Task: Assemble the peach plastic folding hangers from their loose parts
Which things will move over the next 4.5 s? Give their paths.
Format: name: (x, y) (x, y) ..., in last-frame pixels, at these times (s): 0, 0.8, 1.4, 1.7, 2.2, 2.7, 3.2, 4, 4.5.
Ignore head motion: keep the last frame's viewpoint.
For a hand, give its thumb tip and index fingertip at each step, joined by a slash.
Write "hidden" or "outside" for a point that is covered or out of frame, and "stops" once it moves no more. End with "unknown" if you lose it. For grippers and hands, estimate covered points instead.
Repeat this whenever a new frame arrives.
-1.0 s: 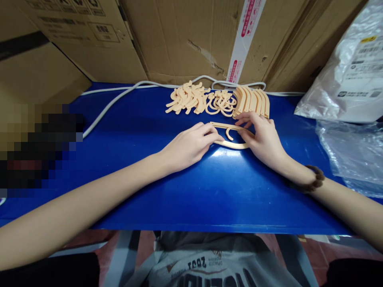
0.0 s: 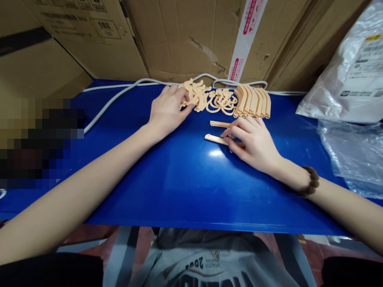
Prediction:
peach folding hanger body with hook: (231, 136) (232, 134) (232, 134) (232, 133) (230, 133) (233, 129) (237, 131) (242, 126) (241, 127)
flat peach hanger extension piece: hidden (198, 105) (212, 136) (215, 141) (208, 128) (208, 131) (204, 129) (205, 131) (203, 134)
left hand: (194, 104)/(187, 103) (202, 106)/(200, 106) (209, 122)/(209, 115) (222, 148)/(215, 137) (210, 131)/(206, 131) (209, 133)/(212, 130) (204, 132)/(206, 130) (207, 131)/(208, 133) (212, 141)/(205, 139)
right hand: (226, 138)/(223, 138) (237, 126)/(243, 100) (235, 132)/(224, 127) (233, 141)/(219, 136) (225, 144)/(226, 140) (226, 145)/(227, 144) (229, 147)/(230, 146) (228, 142)/(231, 138) (228, 141)/(230, 138)

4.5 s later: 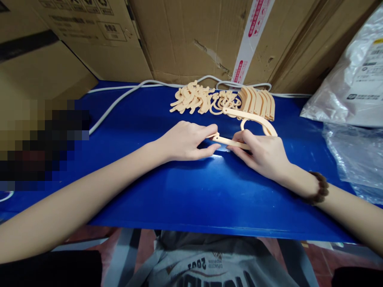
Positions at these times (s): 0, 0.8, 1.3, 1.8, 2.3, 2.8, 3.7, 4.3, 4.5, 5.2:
peach folding hanger body with hook: (245, 130) (245, 129) (244, 130) (241, 134) (239, 136) (239, 135) (240, 132) stops
flat peach hanger extension piece: (206, 137) (207, 139) (207, 140) (208, 142) (209, 146) (209, 149) (207, 145) (208, 146) (208, 146) (207, 142)
left hand: (215, 143)/(208, 142) (220, 144)/(209, 138) (219, 145)/(205, 138) (221, 145)/(203, 140) (222, 149)/(204, 143) (218, 149)/(207, 144) (218, 150)/(206, 143) (217, 150)/(205, 145) (217, 151)/(205, 145) (217, 143)/(207, 140)
right hand: (231, 145)/(234, 141) (229, 147)/(224, 139) (229, 148)/(224, 140) (230, 149)/(224, 144) (230, 153)/(224, 150) (230, 153)/(223, 147) (228, 150)/(223, 143) (229, 150)/(222, 144) (229, 150)/(222, 144) (230, 147)/(227, 140)

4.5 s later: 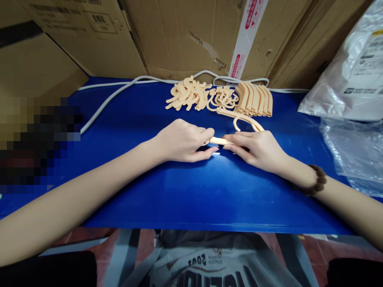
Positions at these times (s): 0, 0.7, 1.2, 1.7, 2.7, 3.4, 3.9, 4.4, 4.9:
flat peach hanger extension piece: (205, 143) (205, 139) hidden hidden (203, 127) (209, 137) (212, 152) (212, 156) (212, 153)
left hand: (215, 148)/(202, 142) (215, 140)/(205, 137) (215, 136)/(207, 134) (215, 133)/(208, 129) (209, 124)/(211, 111) (206, 133)/(206, 128) (216, 146)/(209, 139) (216, 142)/(210, 139) (219, 161)/(208, 151)
right hand: (227, 146)/(220, 140) (228, 144)/(225, 137) (240, 126)/(238, 127) (245, 121)/(238, 123) (238, 125)/(232, 124) (236, 127)/(232, 125) (235, 129)/(231, 128) stops

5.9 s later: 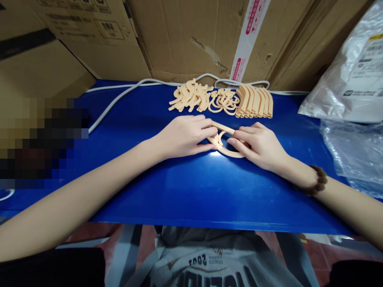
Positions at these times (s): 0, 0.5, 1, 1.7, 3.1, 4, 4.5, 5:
peach folding hanger body with hook: (224, 140) (218, 139) (207, 143) (202, 136) (205, 136) (205, 136) (203, 134) (201, 133)
flat peach hanger extension piece: (213, 140) (212, 133) (212, 133) (208, 125) hidden (210, 124) stops
flat peach hanger extension piece: hidden hidden hidden hidden (225, 118) (248, 129) (245, 120) (244, 121)
left hand: (216, 145)/(210, 138) (216, 139)/(209, 130) (211, 136)/(212, 133) (195, 108)/(195, 111) (219, 123)/(215, 122) (203, 126)/(210, 120) (202, 123)/(207, 120) (202, 122)/(205, 125)
right hand: (229, 140)/(234, 147) (224, 154)/(223, 149) (222, 153)/(217, 144) (224, 148)/(227, 146) (234, 139)/(233, 103) (247, 126)/(247, 126) (247, 128)/(238, 111) (244, 125)/(235, 115)

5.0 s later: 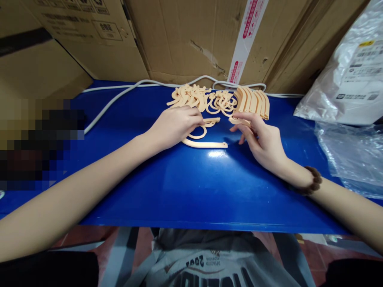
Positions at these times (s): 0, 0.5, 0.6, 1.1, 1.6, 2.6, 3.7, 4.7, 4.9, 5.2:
peach folding hanger body with hook: (199, 134) (200, 135) (201, 135) (206, 131) (207, 129) (207, 131) stops
flat peach hanger extension piece: (206, 124) (209, 123) (213, 120) hidden hidden hidden hidden hidden hidden hidden
flat peach hanger extension piece: (241, 122) (236, 123) (236, 122) (234, 127) (233, 130) (232, 135) stops
left hand: (200, 123)/(203, 126) (202, 128)/(208, 125) (210, 138)/(213, 132) (217, 140)/(211, 142) (216, 137)/(211, 138) (218, 141)/(216, 142) (219, 141)/(220, 141) stops
right hand: (241, 126)/(233, 116) (236, 127)/(229, 125) (236, 127)/(229, 125) (235, 128)/(229, 131) (232, 132)/(225, 133) (230, 138)/(226, 135) (229, 139)/(227, 137) stops

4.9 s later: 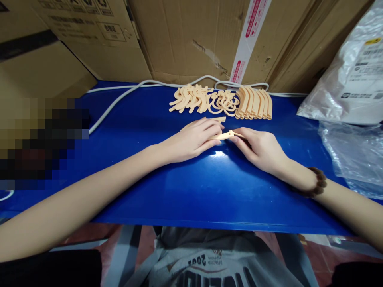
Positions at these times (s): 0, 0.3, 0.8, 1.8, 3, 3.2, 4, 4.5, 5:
flat peach hanger extension piece: (236, 135) (236, 135) (235, 136) (237, 138) (239, 145) (239, 145) (240, 148) (240, 146) (236, 150)
left hand: (222, 142)/(223, 140) (222, 142)/(222, 140) (222, 142)/(223, 140) (221, 142)/(228, 139) (220, 145)/(221, 147) (220, 146)/(221, 148) (221, 146)/(220, 148) (220, 145)/(218, 146) (224, 152)/(219, 145)
right hand: (231, 138)/(229, 137) (232, 139)/(231, 137) (232, 139)/(232, 135) (232, 140)/(232, 136) (230, 146)/(232, 142) (229, 146)/(231, 143) (230, 146)/(233, 144) (229, 145)/(228, 143) (225, 151)/(229, 146)

